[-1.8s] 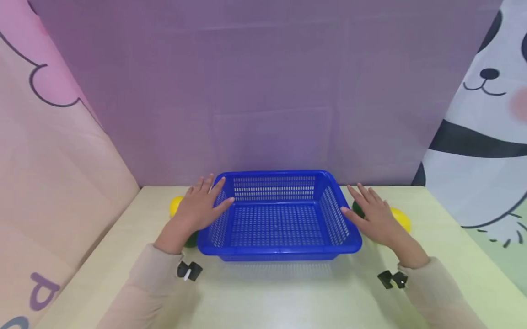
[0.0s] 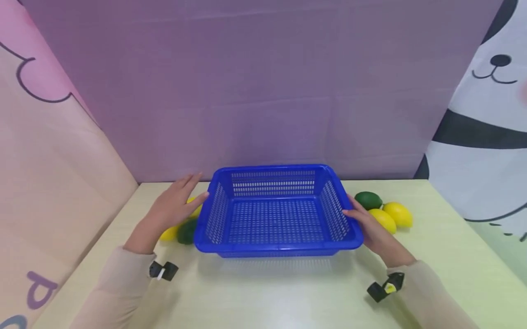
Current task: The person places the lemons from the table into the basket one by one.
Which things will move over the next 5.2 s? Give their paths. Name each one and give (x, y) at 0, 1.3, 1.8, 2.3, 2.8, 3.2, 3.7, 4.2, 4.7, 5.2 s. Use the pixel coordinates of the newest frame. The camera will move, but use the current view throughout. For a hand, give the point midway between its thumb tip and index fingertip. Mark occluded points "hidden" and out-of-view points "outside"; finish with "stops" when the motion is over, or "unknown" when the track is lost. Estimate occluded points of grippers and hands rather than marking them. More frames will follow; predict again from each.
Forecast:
yellow lemon: (176, 203) (176, 203) (176, 203) (176, 203) (176, 203) (176, 203) (178, 202) (179, 202) (177, 198) (176, 187)
left hand: (205, 183) (182, 192) (180, 190) (177, 190) (179, 192) (180, 195) (181, 197) (183, 196) (181, 191) (180, 181)
right hand: (345, 202) (341, 210) stops

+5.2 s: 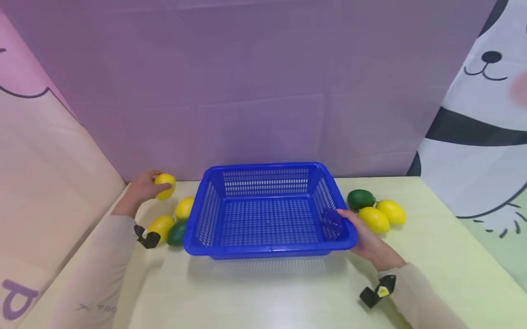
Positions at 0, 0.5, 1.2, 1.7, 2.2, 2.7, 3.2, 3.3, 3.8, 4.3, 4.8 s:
yellow lemon: (165, 186) (172, 179) (199, 170) (223, 169) (236, 174) (240, 186) (240, 196) (238, 198) (237, 200) stops
left hand: (169, 180) (177, 171) (203, 163) (226, 161) (241, 168) (245, 180) (247, 190) (245, 192) stops

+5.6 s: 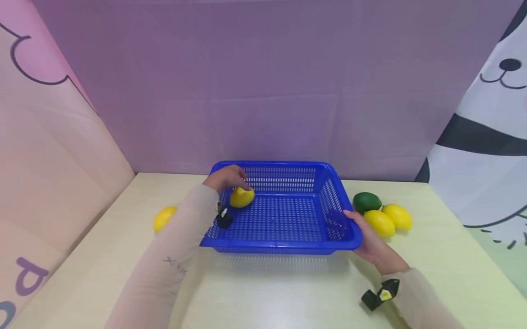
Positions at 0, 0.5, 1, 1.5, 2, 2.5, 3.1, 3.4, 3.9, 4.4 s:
left hand: (250, 183) (245, 178) (242, 166) (233, 162) (218, 162) (204, 167) (197, 179) (199, 186) (203, 190) (205, 194)

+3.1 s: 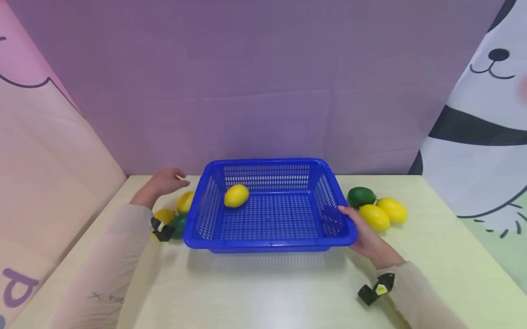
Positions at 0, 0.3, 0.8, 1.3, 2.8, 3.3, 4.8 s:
yellow lemon: (186, 202) (186, 202) (186, 202) (187, 201) (185, 196) (180, 187) (196, 169)
left hand: (189, 180) (191, 187) (195, 191) (198, 195) (194, 189) (189, 182) (204, 162)

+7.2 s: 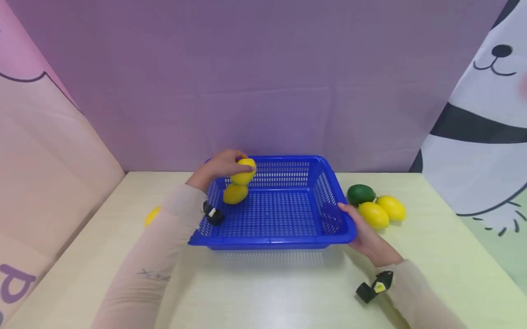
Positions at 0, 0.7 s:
yellow lemon: (244, 172) (257, 176)
left hand: (252, 166) (266, 170)

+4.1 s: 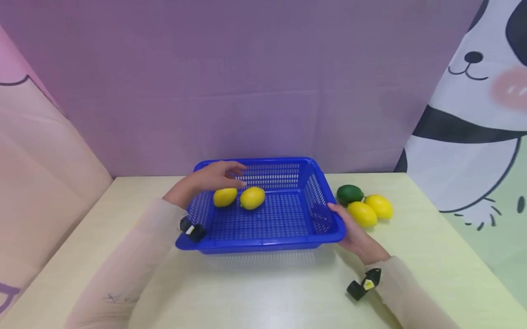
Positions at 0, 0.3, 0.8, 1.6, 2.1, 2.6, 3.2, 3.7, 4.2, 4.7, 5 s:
yellow lemon: (149, 224) (149, 224) (149, 224) (149, 224) (149, 224) (149, 224) (150, 223) (150, 222) (148, 218) (152, 209) (157, 206)
left hand: (247, 178) (237, 180) (206, 182) (169, 194) (164, 208) (162, 213) (162, 214) (162, 214) (160, 209) (164, 200) (168, 196)

